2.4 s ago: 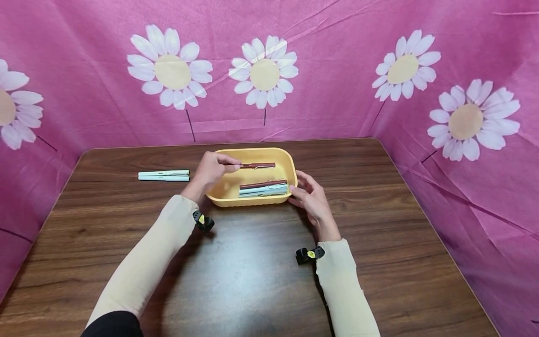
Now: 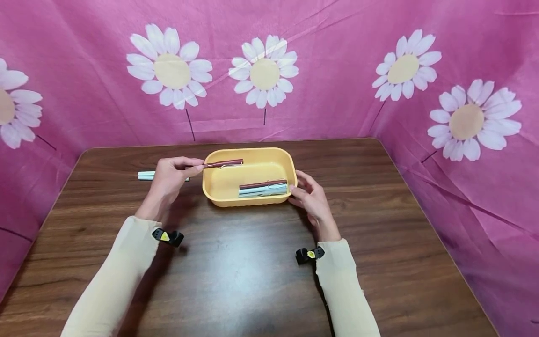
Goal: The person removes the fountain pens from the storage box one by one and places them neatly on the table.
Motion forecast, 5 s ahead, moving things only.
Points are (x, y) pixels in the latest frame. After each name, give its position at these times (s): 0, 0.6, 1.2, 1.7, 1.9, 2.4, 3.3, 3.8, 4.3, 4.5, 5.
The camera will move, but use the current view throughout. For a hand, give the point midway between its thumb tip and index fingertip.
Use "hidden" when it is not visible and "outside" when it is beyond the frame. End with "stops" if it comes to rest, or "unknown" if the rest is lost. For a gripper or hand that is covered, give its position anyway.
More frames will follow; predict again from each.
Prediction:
dark red fountain pen: (221, 164) (195, 164) (171, 172) (165, 180) (166, 182) (166, 182) (159, 184) stops
left hand: (206, 163) (180, 167) (159, 176) (154, 183) (156, 184) (155, 184) (158, 171) (212, 166) (257, 176) (261, 179) (260, 188)

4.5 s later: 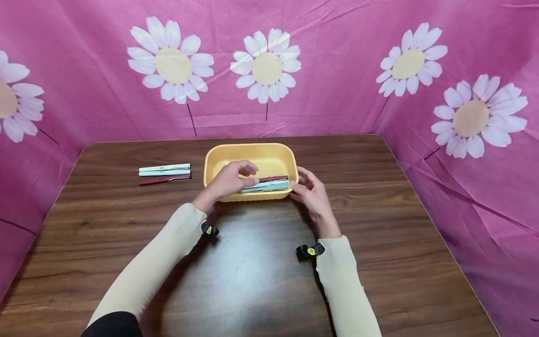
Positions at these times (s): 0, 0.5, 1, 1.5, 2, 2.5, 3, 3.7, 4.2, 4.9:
reddish-brown fountain pen: (266, 179) (266, 179) (265, 178) (266, 173) (265, 166) (264, 167) (259, 166) (250, 164) (240, 164) (225, 165)
left hand: (262, 176) (261, 184) (258, 183) (260, 179) (257, 171) (253, 168) (247, 168) (236, 166) (226, 166) (207, 168)

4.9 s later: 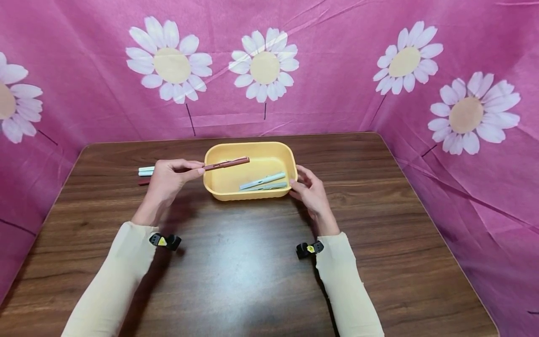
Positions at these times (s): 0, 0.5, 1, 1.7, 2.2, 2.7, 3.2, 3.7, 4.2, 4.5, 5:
reddish-brown fountain pen: (224, 165) (206, 169) (192, 174) (165, 184) (165, 187) (160, 185) (164, 184) (164, 183) (159, 188) stops
left hand: (207, 167) (189, 172) (172, 179) (151, 188) (150, 188) (149, 186) (152, 186) (149, 183) (151, 179) (162, 173) (178, 171)

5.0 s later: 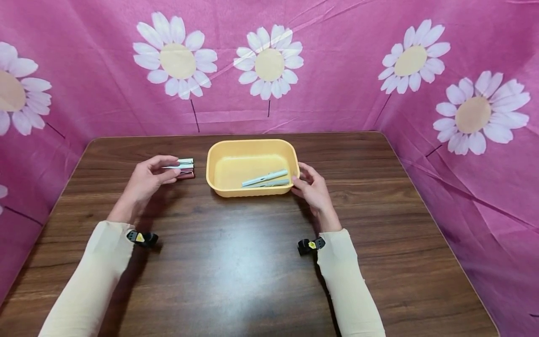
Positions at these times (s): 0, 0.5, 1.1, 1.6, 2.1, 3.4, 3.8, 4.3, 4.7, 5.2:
left hand: (182, 166) (196, 162) (218, 163) (234, 162) (246, 165) (257, 182) (255, 185) (259, 181) (257, 174) (255, 167)

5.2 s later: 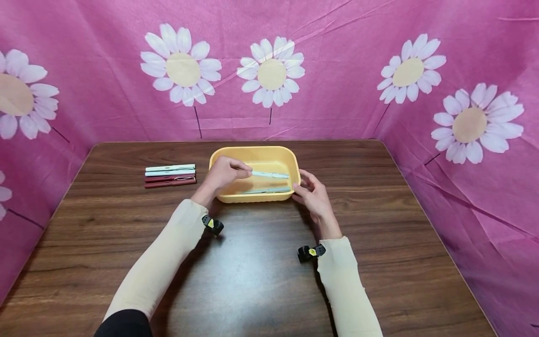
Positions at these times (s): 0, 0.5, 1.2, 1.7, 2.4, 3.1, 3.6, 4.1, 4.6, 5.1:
light blue fountain pen: (265, 174) (258, 169) (248, 167) (239, 167) (231, 168) (214, 170) (202, 173) (183, 175) (178, 182) (173, 187)
left hand: (256, 173) (245, 167) (233, 166) (222, 167) (213, 168) (197, 170) (183, 173) (164, 178) (159, 184) (157, 190)

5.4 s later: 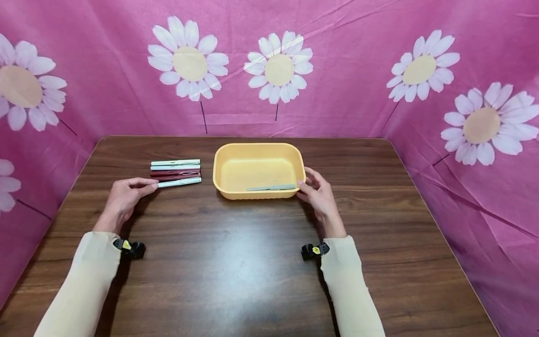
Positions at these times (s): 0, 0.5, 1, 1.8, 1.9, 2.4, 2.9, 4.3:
left hand: (161, 184) (159, 182) (159, 183) (161, 179) (163, 177) (180, 170) (197, 168) (237, 167)

